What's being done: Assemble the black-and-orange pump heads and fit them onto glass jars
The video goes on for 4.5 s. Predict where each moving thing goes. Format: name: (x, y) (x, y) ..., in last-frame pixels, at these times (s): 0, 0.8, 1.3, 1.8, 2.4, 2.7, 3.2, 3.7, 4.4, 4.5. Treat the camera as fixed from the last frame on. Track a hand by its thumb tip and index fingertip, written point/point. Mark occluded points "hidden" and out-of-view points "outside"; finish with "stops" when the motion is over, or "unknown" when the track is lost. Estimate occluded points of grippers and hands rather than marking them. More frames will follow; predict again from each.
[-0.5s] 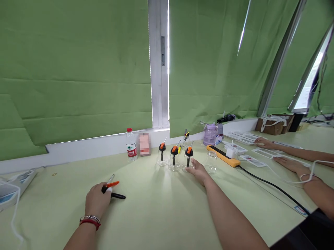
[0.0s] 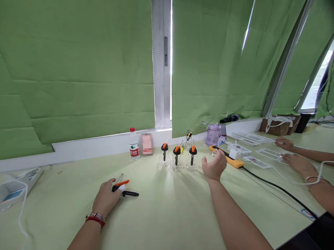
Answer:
black-and-orange pump head: (117, 189) (124, 189) (122, 185) (128, 185) (134, 187) (138, 189) (139, 190) (139, 192) stops
clear glass jar: (212, 158) (215, 154) (167, 171) (165, 182) (159, 186) (159, 188) (159, 189) stops
left hand: (122, 184)/(116, 179) (129, 195)/(129, 184) (129, 190)/(126, 180) (134, 191)/(132, 181) (141, 194)/(138, 182) (145, 197)/(142, 185) (146, 199)/(143, 186) (148, 200)/(143, 188) (148, 203)/(148, 188) (148, 204)/(148, 188)
right hand: (204, 158)/(215, 150) (206, 155)/(222, 152) (170, 183)/(170, 165) (172, 193)/(166, 173) (170, 197)/(163, 176) (167, 199)/(161, 177) (167, 202)/(160, 179) stops

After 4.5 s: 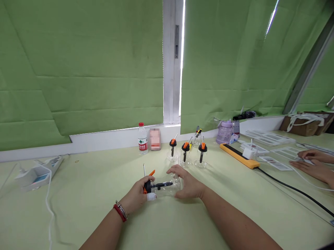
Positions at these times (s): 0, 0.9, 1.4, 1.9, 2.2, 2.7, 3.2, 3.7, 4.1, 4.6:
right hand: (178, 196)/(167, 174) (174, 183)/(170, 172) (174, 186)/(169, 166) (175, 172)/(168, 176) (174, 181)/(168, 171) (174, 174)/(169, 176) (173, 177)/(170, 180) (174, 182)/(169, 167) (173, 176)/(167, 172) (173, 173)/(167, 181)

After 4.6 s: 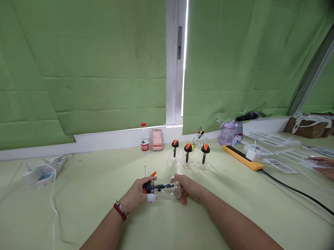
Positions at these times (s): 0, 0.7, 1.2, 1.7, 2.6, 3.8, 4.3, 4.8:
right hand: (175, 174)/(169, 182) (176, 175)/(169, 175) (176, 180)/(169, 175) (176, 173)/(170, 187) (177, 173)/(170, 178) (175, 183)/(170, 169) (176, 174)/(170, 182) (175, 178)/(169, 174)

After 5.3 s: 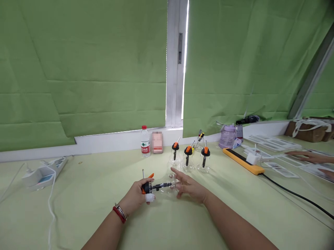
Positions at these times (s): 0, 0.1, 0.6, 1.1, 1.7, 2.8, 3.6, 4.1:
black-and-orange pump head: (146, 187) (146, 189) (147, 189) (148, 189) (150, 188) (186, 152) (222, 152) (219, 155)
clear glass jar: (166, 185) (166, 186) (167, 187) (167, 187) (168, 186) (194, 163) (219, 166) (217, 169)
left hand: (157, 198)/(156, 182) (157, 198)/(156, 182) (156, 199)/(157, 182) (158, 199)/(157, 182) (158, 196)/(157, 175) (152, 187)/(149, 169) (149, 190)/(145, 171) (147, 189)/(141, 178)
right hand: (176, 185)/(171, 171) (176, 187)/(170, 172) (174, 181)/(169, 181) (175, 177)/(171, 183) (175, 176)/(170, 181) (188, 166)/(195, 154) (213, 162)/(221, 161) (212, 166)/(221, 161)

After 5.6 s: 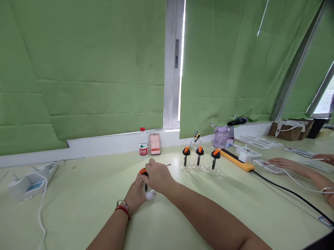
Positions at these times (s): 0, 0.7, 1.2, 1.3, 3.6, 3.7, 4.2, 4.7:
black-and-orange pump head: (145, 174) (143, 173) (147, 172) (147, 173) (137, 177) (137, 177) (144, 185) (147, 188)
clear glass jar: (148, 191) (145, 189) (147, 193) (147, 194) (146, 196) (148, 193) (160, 187) (165, 189)
small brass nozzle tip: (170, 165) hidden hidden hidden (161, 181) stops
left hand: (154, 192)/(152, 179) (151, 187)/(147, 181) (148, 180)/(147, 170) (146, 178)/(145, 169) (139, 175)/(140, 179) (138, 174)/(141, 179) (146, 174)/(146, 184) (149, 177)/(147, 187)
right hand: (140, 175)/(147, 171) (165, 156)/(167, 166) (165, 162)/(167, 162) (164, 163)/(166, 163) (164, 167)/(163, 171) (166, 161)/(163, 172) (166, 181)/(166, 183) (174, 176)/(166, 178)

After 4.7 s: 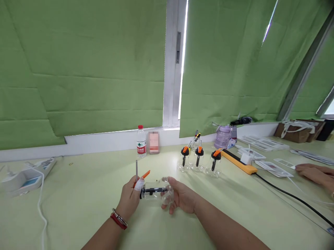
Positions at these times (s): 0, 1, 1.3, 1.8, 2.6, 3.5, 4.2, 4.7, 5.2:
black-and-orange pump head: (140, 190) (137, 192) (139, 187) (146, 187) (136, 184) (146, 185) stops
clear glass jar: (160, 191) (152, 190) (156, 187) (160, 188) (181, 171) stops
left hand: (143, 178)/(140, 188) (143, 179)/(144, 191) (146, 181)/(144, 184) (154, 182)/(150, 186) (138, 173)/(141, 182) (154, 186)/(150, 177) (151, 187)/(150, 189) (149, 187)/(147, 192) (149, 186)/(147, 193)
right hand: (169, 178)/(161, 179) (161, 195)/(152, 195) (164, 195)/(157, 180) (167, 190)/(162, 182) (178, 171)/(185, 163) (163, 185)/(159, 191) (163, 185)/(157, 184) (158, 185)/(153, 181) (158, 185)/(154, 182)

